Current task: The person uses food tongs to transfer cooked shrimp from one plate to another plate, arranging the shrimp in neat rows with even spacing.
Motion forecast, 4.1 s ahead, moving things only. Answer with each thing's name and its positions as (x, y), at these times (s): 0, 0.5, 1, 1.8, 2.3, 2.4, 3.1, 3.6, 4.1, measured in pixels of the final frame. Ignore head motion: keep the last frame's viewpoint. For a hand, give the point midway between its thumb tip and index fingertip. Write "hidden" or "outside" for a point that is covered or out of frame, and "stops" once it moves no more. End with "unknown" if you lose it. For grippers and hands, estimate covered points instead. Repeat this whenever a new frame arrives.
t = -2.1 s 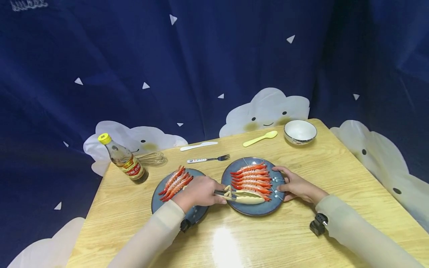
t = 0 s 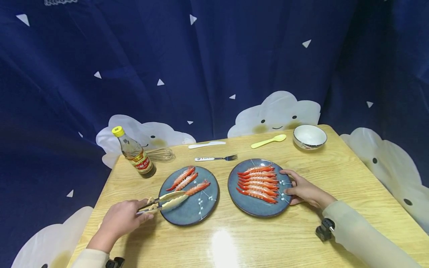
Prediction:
cream-tipped food tongs: (157, 205) (161, 198) (202, 194) (220, 190) (217, 179) (220, 181) (230, 196) (230, 194) (213, 185)
red cooked shrimp: (194, 191) (201, 184) (248, 194) (258, 199) (253, 198) (253, 198) (259, 202) (260, 201) (257, 199)
left hand: (153, 209) (157, 201) (196, 195) (211, 192) (211, 179) (212, 183) (224, 195) (223, 194) (209, 187)

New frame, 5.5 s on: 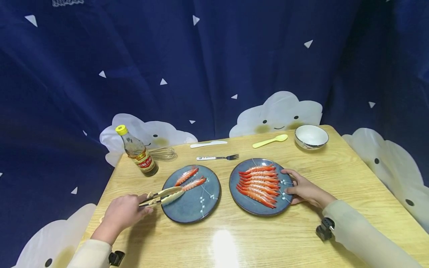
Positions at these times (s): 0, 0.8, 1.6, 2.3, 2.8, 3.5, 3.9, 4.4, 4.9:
cream-tipped food tongs: (157, 199) (196, 190) (214, 179) (219, 180) (219, 175) (229, 178) (230, 183) stops
red cooked shrimp: (192, 185) (242, 192) (253, 203) (257, 202) stops
left hand: (152, 205) (191, 192) (210, 177) (216, 177) (217, 171) (224, 176) (226, 180) stops

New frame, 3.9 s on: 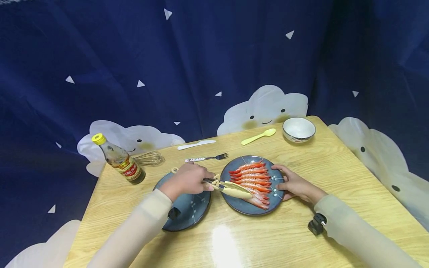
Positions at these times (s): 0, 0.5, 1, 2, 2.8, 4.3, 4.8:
cream-tipped food tongs: (221, 185) (221, 184) (221, 185) (168, 187) (138, 203) (206, 179) (210, 171)
red cooked shrimp: (175, 182) (175, 182) (175, 182) (175, 182) (175, 182) (243, 205) (243, 203)
left hand: (217, 183) (217, 182) (218, 182) (164, 188) (135, 206) (202, 174) (206, 164)

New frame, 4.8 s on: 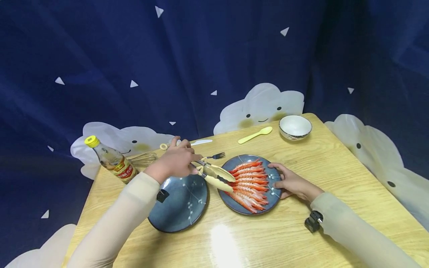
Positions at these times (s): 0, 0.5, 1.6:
cream-tipped food tongs: (207, 172) (210, 185) (111, 220)
left hand: (203, 165) (203, 185) (114, 231)

